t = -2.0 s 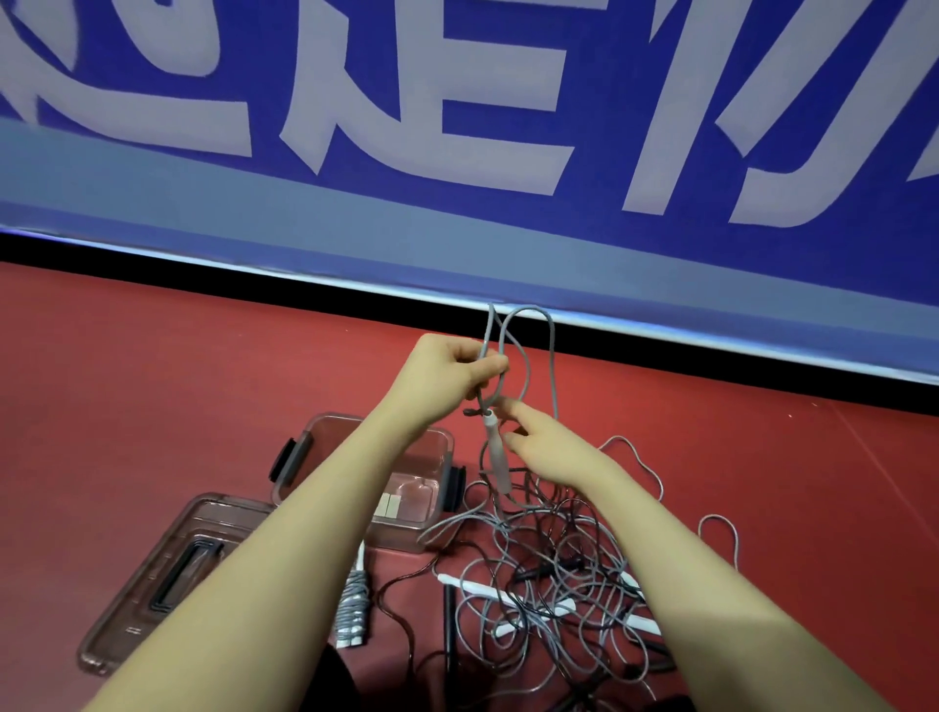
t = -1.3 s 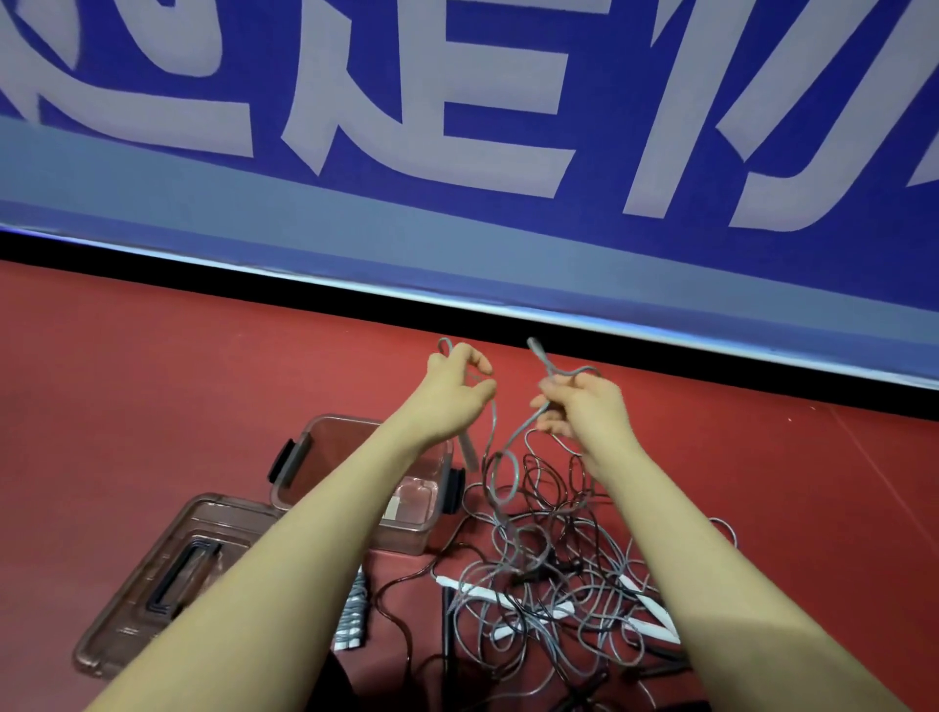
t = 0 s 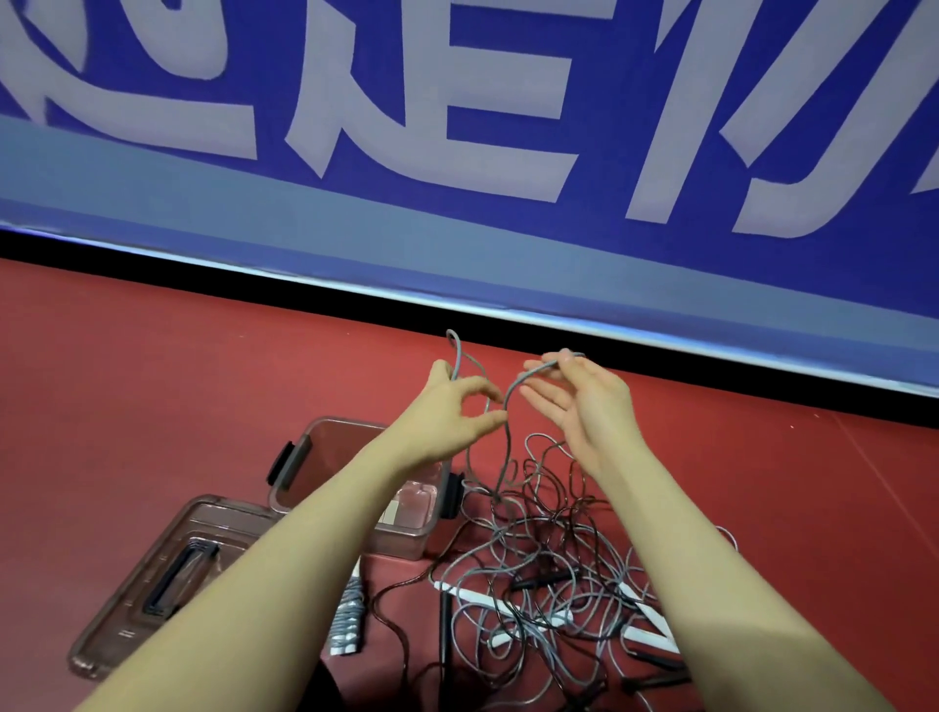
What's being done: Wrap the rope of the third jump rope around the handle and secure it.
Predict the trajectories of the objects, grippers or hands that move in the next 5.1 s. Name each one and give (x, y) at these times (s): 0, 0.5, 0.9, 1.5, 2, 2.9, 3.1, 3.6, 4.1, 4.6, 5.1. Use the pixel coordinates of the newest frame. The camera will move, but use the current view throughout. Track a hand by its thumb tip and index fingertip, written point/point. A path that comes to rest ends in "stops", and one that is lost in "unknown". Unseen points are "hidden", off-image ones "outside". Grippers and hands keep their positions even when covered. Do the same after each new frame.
gray jump rope with white handles: (503, 426) (496, 418) (507, 433) (499, 416) (496, 407) (509, 403) (513, 408) (511, 421) (503, 410) (498, 414) (489, 421)
left hand: (507, 412)/(507, 397) (504, 354)/(502, 371) (500, 419)/(506, 409) (506, 353)/(501, 368) (500, 331)/(506, 345) (502, 343)/(504, 353) (489, 365)/(506, 363) (509, 393)/(508, 400) (496, 348)/(507, 353) (487, 367)/(495, 383) (490, 360)/(490, 371)
right hand: (556, 353)/(540, 359) (499, 454)/(483, 429) (537, 365)/(530, 373) (496, 457)/(491, 457) (464, 439)/(473, 445) (497, 448)/(489, 444) (510, 390)/(507, 397) (566, 326)/(550, 331) (506, 404)/(497, 413) (544, 362)/(544, 392) (506, 363)/(503, 400)

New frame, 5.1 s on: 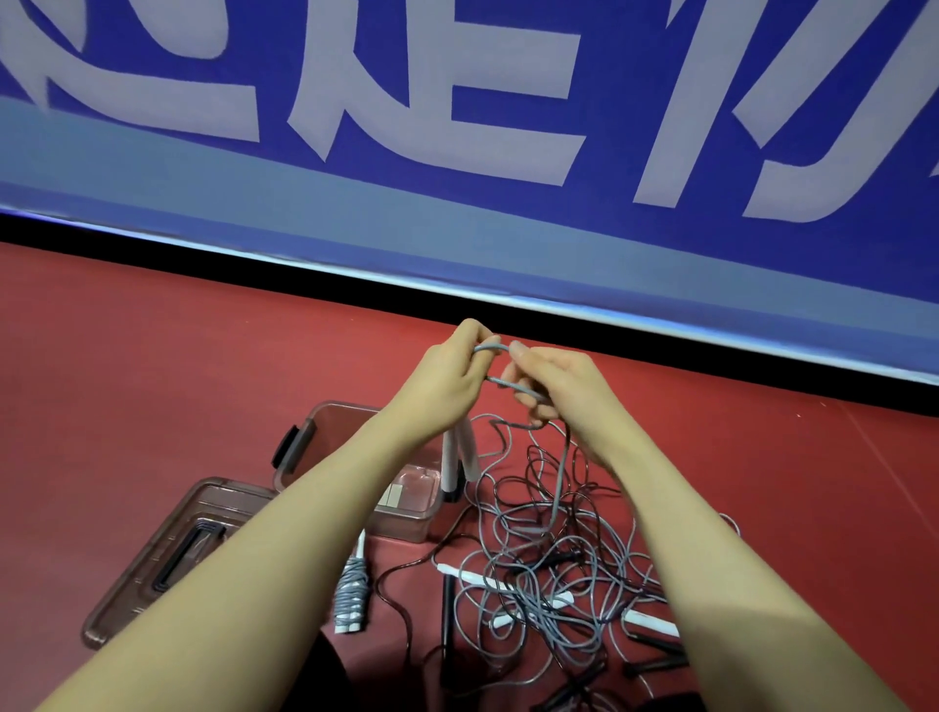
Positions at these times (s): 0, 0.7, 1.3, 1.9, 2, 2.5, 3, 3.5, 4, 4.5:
gray jump rope with white handles: (491, 404) (493, 379) (490, 347) (457, 350) (464, 352) (475, 356) (512, 384) (478, 384) (467, 393) (449, 363)
left hand: (494, 342)/(493, 353) (494, 343)/(495, 373) (496, 334)/(485, 364) (479, 292)/(463, 309) (477, 294)/(473, 309) (467, 302)/(456, 322) (512, 411)/(513, 355) (460, 375)/(456, 367) (451, 384)/(446, 376) (440, 350)/(425, 355)
right hand: (509, 345)/(506, 382) (549, 307)/(528, 325) (534, 314)/(525, 339) (504, 335)/(498, 398) (527, 332)/(513, 385) (531, 332)/(512, 385) (552, 333)/(555, 386) (519, 363)/(509, 353) (544, 366)/(535, 376) (521, 394)/(511, 402)

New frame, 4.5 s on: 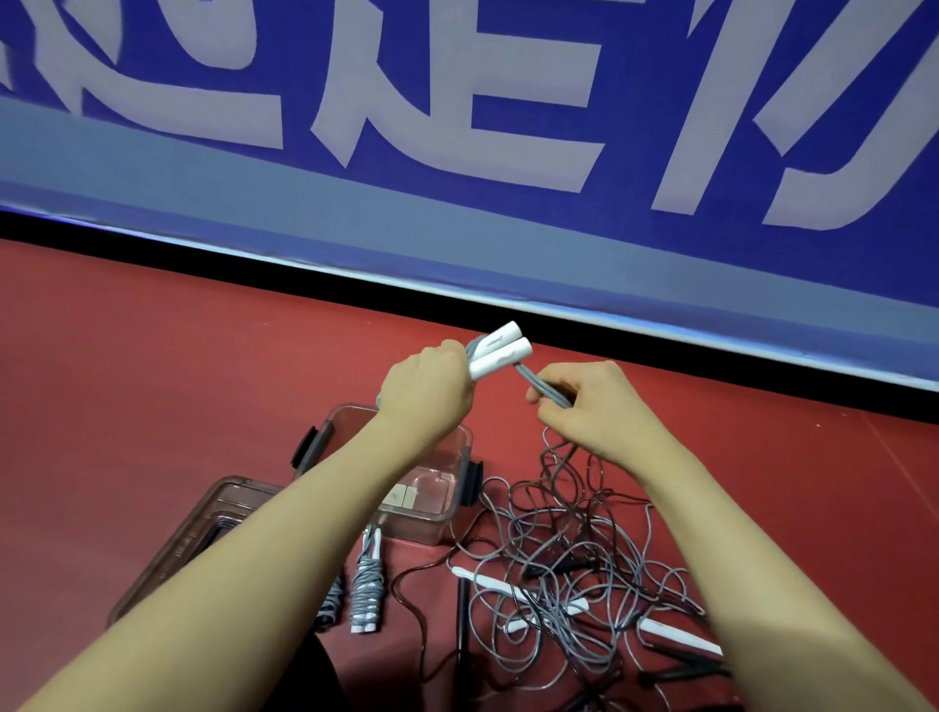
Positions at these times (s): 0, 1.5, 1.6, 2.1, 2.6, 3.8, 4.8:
gray jump rope with white handles: (472, 367) (479, 370) (482, 381) (509, 413) (487, 343) (494, 338) (522, 421)
left hand: (463, 354)/(448, 359) (448, 373)/(448, 367) (452, 379)/(454, 373) (489, 395)/(486, 394) (468, 347)/(464, 344) (474, 344)/(470, 339) (508, 408)/(500, 407)
right hand: (544, 398)/(534, 406) (532, 397)/(538, 413) (538, 386)/(539, 404) (538, 376)/(561, 380) (496, 403)/(518, 414) (495, 394)/(516, 404) (533, 361)/(563, 379)

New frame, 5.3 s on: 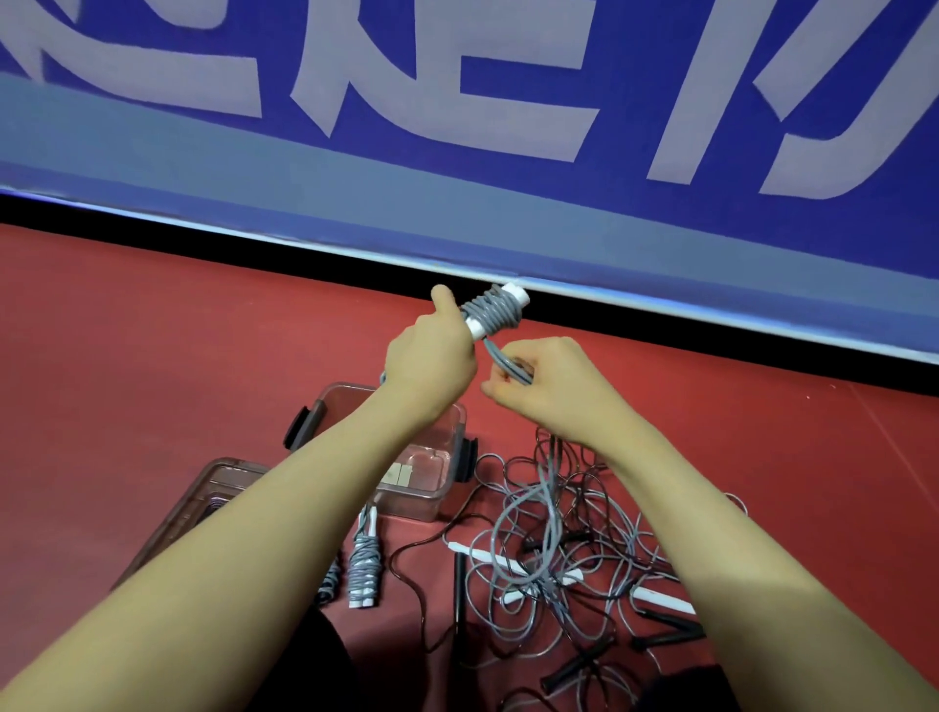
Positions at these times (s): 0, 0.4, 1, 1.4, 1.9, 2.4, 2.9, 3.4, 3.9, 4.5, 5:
gray jump rope with white handles: (474, 326) (484, 361) (513, 408) (511, 318) (478, 333) (505, 401) (500, 421) (507, 327) (470, 323) (491, 380) (493, 384)
left hand: (452, 331)/(446, 309) (457, 362)/(454, 343) (490, 374)/(471, 385) (508, 325)/(480, 307) (450, 343)/(439, 311) (443, 421)/(446, 401) (478, 378)/(465, 394) (521, 348)/(494, 324) (452, 341)/(433, 313) (417, 411)/(433, 399) (439, 382)/(449, 375)
right hand: (490, 382)/(507, 395) (525, 343)/(506, 329) (521, 339)/(557, 357) (517, 355)/(536, 370) (506, 384)/(516, 392) (535, 349)/(546, 347) (546, 366)/(553, 364) (539, 349)/(557, 342) (501, 384)/(500, 392) (552, 371)/(533, 343) (531, 348)/(524, 343)

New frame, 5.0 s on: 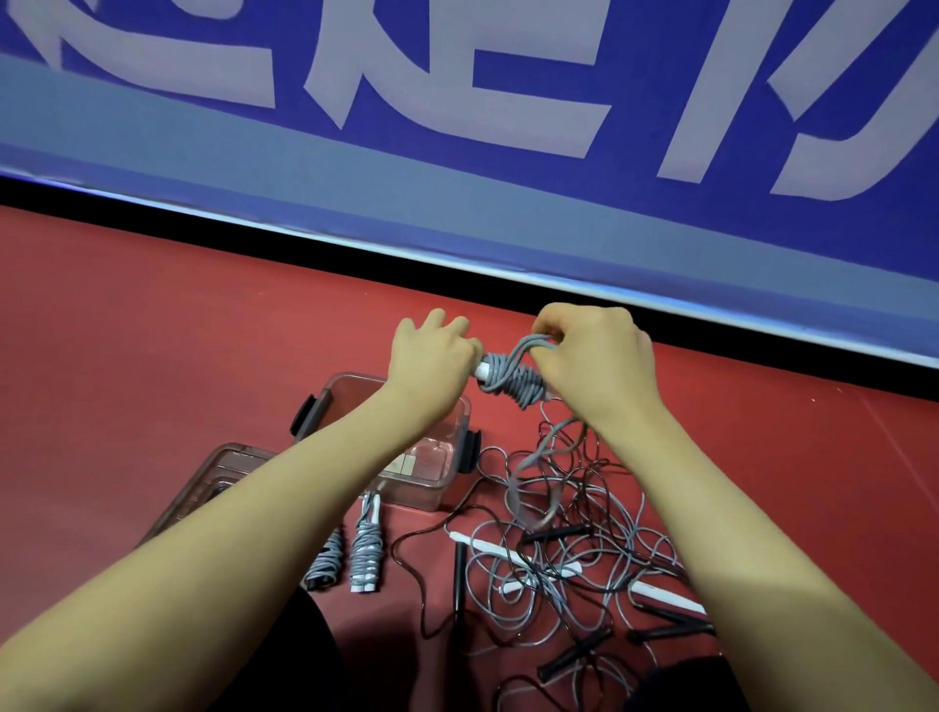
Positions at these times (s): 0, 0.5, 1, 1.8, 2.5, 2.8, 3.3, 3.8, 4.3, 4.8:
gray jump rope with white handles: (499, 374) (511, 433) (504, 296) (485, 365) (496, 397) (494, 412) (504, 292) (493, 319) (494, 392) (501, 415)
left hand: (445, 372)/(456, 365) (498, 391)/(488, 397) (490, 318)/(470, 296) (445, 351)/(454, 332) (425, 412)/(440, 395) (472, 383)/(455, 385) (492, 330)/(478, 311) (469, 336)/(450, 308) (437, 388)/(446, 384) (483, 360)/(468, 370)
right hand: (537, 339)/(530, 335) (538, 330)/(560, 336) (515, 365)/(535, 367) (513, 361)/(508, 359) (512, 352)/(538, 344) (518, 351)/(532, 345) (513, 338)/(525, 339) (497, 370)/(514, 374) (501, 357)/(512, 355) (515, 354)/(518, 346)

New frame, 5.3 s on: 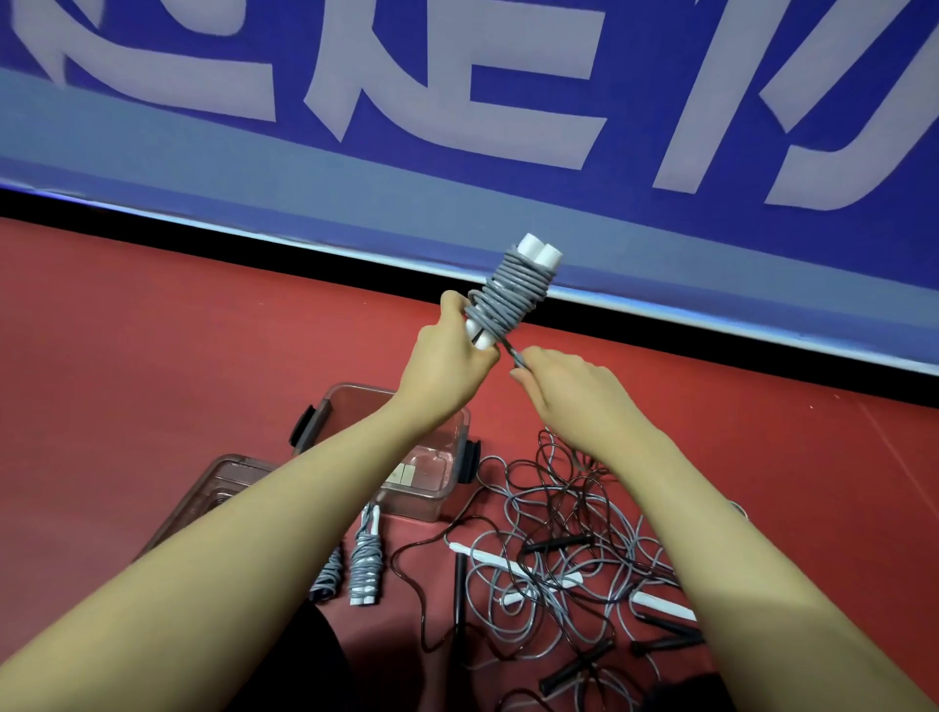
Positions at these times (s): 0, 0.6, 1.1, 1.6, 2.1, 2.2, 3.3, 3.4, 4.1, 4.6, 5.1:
gray jump rope with white handles: (503, 301) (497, 357) (503, 388) (517, 356) (510, 332) (507, 333) (518, 329) (521, 335) (515, 330) (537, 328) (517, 334)
left hand: (493, 335)/(477, 314) (455, 355)/(452, 343) (464, 386)/(469, 379) (490, 363)/(476, 295) (503, 391)/(502, 301) (491, 378)/(499, 300) (526, 369)/(513, 337) (529, 369)/(519, 303) (528, 369)/(517, 321) (534, 357)/(524, 285) (510, 364)/(512, 334)
right hand: (511, 361)/(526, 364) (498, 381)/(508, 381) (505, 374)/(517, 348) (527, 345)/(521, 343) (521, 342)/(504, 337) (515, 341)/(499, 344) (541, 331)/(533, 312) (540, 334)/(540, 320) (559, 345)/(549, 308) (570, 330)/(554, 312) (546, 348)/(524, 302)

